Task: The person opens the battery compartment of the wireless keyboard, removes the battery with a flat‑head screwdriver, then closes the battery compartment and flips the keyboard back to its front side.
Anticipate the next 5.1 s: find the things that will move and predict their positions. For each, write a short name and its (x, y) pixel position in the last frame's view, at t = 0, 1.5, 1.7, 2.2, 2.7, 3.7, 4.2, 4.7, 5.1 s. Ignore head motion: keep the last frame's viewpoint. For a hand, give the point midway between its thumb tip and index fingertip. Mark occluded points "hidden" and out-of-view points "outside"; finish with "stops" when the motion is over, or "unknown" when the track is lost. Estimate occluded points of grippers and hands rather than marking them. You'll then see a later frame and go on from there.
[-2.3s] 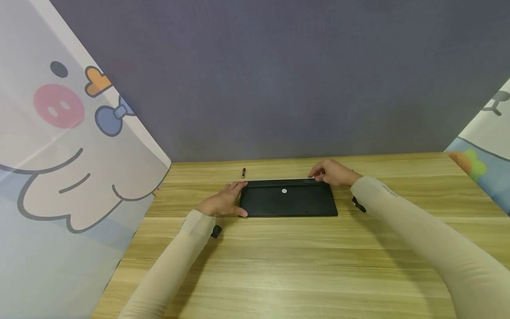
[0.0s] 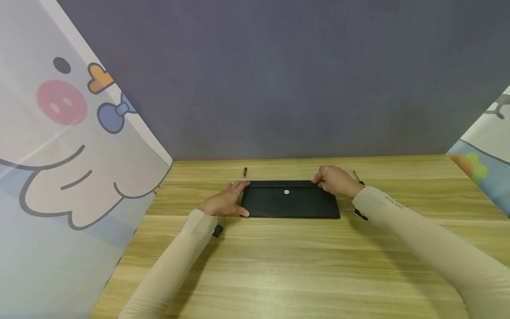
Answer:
black wireless keyboard: (290, 199) (288, 197) (287, 195) (279, 179) (271, 169) (287, 162) (303, 163) (311, 164) (315, 166)
left hand: (249, 200) (238, 206) (237, 206) (237, 205) (246, 197) (272, 184) (290, 184) (294, 185) (298, 189)
right hand: (318, 184) (262, 201) (262, 196) (262, 172) (264, 160) (292, 149) (314, 148) (325, 147) (336, 148)

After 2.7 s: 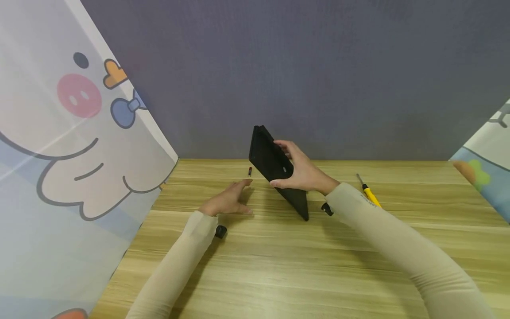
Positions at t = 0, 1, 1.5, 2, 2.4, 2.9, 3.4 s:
black wireless keyboard: (278, 171) (295, 164) (311, 167) (318, 168) (321, 170) (307, 182) (299, 193)
left hand: (251, 197) (278, 185) (295, 187) (300, 187) (303, 191) (282, 196) (269, 198)
right hand: (272, 162) (301, 152) (322, 152) (333, 152) (343, 153) (342, 173) (334, 196)

